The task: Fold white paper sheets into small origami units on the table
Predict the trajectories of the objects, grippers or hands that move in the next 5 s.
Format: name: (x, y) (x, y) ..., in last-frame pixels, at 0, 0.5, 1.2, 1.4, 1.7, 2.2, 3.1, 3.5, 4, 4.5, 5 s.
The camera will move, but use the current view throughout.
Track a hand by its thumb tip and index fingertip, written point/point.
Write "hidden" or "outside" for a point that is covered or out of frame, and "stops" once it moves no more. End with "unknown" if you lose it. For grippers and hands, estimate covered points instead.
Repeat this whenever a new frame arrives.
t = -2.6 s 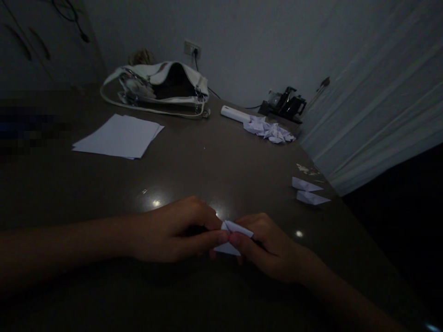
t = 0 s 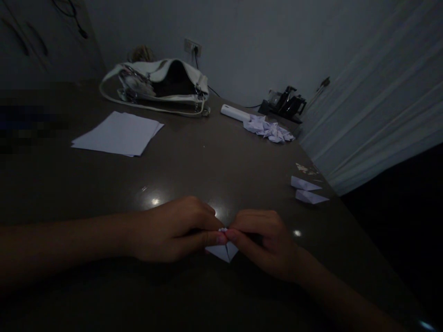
white folded paper boat: (224, 248) (227, 243) (235, 201) (235, 193) (235, 190) (238, 201) (234, 219) (227, 205) (225, 216) (232, 208) (230, 216)
left hand: (228, 240)/(208, 258) (228, 231)/(205, 249) (224, 194)/(206, 218) (221, 184)/(213, 207) (217, 176)/(210, 199) (225, 194)/(224, 210) (224, 219)/(221, 223) (228, 216)/(225, 223) (227, 229)/(219, 234) (229, 219)/(219, 228) (230, 225)/(216, 235)
right hand: (226, 236)/(232, 251) (232, 226)/(238, 245) (256, 191)/(253, 203) (257, 188)/(255, 196) (259, 188)/(257, 195) (231, 210)/(233, 209) (226, 218)/(232, 231) (231, 208)/(232, 222) (226, 222)/(232, 243) (235, 208)/(235, 227) (241, 204)/(244, 235)

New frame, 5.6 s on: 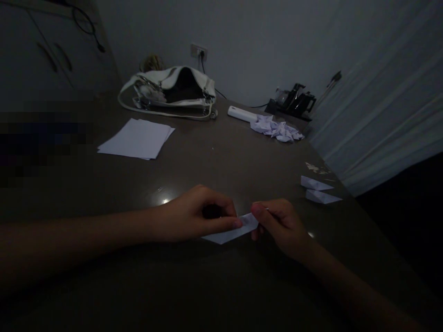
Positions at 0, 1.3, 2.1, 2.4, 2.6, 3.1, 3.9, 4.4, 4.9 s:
white folded paper boat: (234, 230) (252, 189) (253, 193) (253, 199) (251, 201) (262, 197) (257, 197) (252, 192) (254, 193)
left hand: (242, 225)/(232, 231) (264, 189)/(247, 187) (265, 196)/(250, 191) (264, 206)/(253, 199) (264, 201)/(248, 199) (270, 200)/(250, 204) (267, 202)/(248, 200) (262, 195)/(247, 197) (263, 194)/(246, 197)
right hand: (249, 207)/(254, 239) (252, 175)/(251, 181) (251, 182)/(253, 190) (249, 179)/(256, 195) (254, 172)/(259, 192) (267, 160)/(268, 189) (268, 164)/(269, 188) (262, 168)/(264, 185) (268, 164)/(264, 185)

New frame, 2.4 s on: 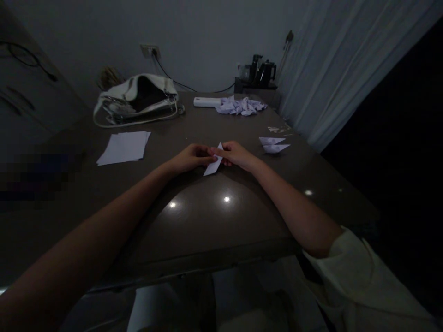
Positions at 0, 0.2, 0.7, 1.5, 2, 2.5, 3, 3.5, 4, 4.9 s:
white folded paper boat: (215, 160) (213, 162) (219, 157) (216, 158) (213, 157) (214, 156) (211, 155) (209, 152) (208, 147) (205, 142)
left hand: (219, 161)/(216, 161) (218, 158)/(212, 162) (220, 156)/(213, 164) (219, 157)/(212, 163) (216, 154)/(211, 161) (216, 154)/(211, 161) (215, 151)/(213, 158) (213, 149)/(208, 156) (211, 145)/(206, 154) (207, 139)/(202, 149)
right hand: (208, 148)/(217, 157) (209, 143)/(217, 155) (215, 132)/(223, 151) (215, 134)/(224, 150) (216, 139)/(220, 150) (216, 135)/(221, 150) (209, 142)/(218, 154) (205, 149)/(216, 160) (202, 155)/(212, 163) (203, 154)/(211, 161)

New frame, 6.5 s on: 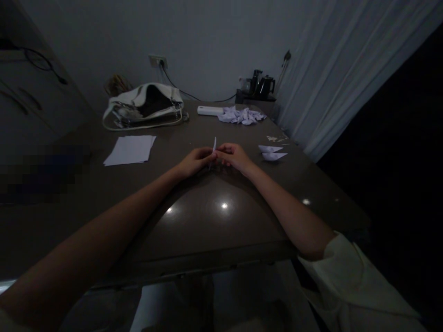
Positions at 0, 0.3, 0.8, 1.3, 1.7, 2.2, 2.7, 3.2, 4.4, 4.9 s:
left hand: (219, 155)/(221, 159) (218, 155)/(219, 158) (214, 152)/(216, 150) (213, 150)/(213, 148) (212, 152)/(213, 149) (216, 155)/(218, 149) (216, 156)/(218, 149) (216, 161)/(217, 155) (214, 156)/(215, 151) (215, 155)/(214, 151)

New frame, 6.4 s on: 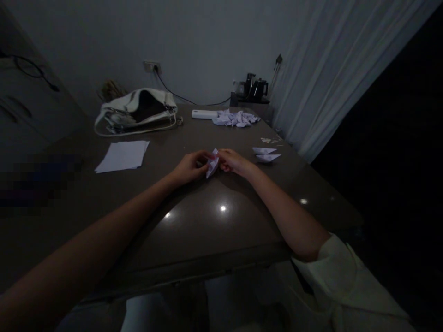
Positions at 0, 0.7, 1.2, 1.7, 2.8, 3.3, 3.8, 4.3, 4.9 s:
white folded paper boat: (213, 164) (212, 160) (211, 160) (210, 156) (211, 161) (211, 159) (212, 161) (212, 168) (238, 159)
left hand: (211, 167)/(214, 159) (213, 163)/(211, 158) (211, 163)/(207, 153) (207, 158)/(207, 153) (211, 158)/(207, 155) (210, 157)/(207, 155) (211, 158)/(207, 157) (214, 163)/(209, 161) (215, 157)/(213, 165)
right hand: (212, 150)/(216, 158) (210, 155)/(213, 156) (212, 158)/(212, 157) (210, 157)/(211, 154) (210, 157)/(210, 156) (211, 154)/(211, 152) (209, 153)/(210, 155) (213, 159)/(214, 156) (246, 152)/(248, 150)

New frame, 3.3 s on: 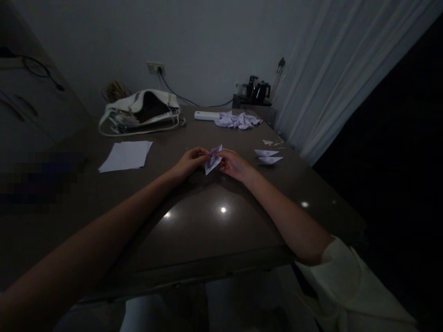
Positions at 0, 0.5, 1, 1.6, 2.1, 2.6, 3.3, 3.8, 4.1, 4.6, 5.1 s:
white folded paper boat: (213, 160) (214, 162) (214, 170) (240, 161) (271, 164) (275, 168) stops
left hand: (213, 158)/(209, 157) (213, 160)/(210, 158) (216, 164)/(212, 163) (217, 159)/(215, 167) (216, 162)/(215, 168) (216, 163)/(214, 170) (215, 165)/(213, 171) (183, 153)/(188, 147) (153, 153)/(127, 149) (145, 154)/(135, 151) (148, 156)/(133, 151)
right hand: (213, 155)/(214, 153) (211, 155)/(212, 157) (215, 161)/(216, 158) (248, 154)/(250, 152) (283, 162)/(283, 161) (286, 164)/(288, 163) (283, 140)/(284, 141) (204, 170)/(201, 161) stops

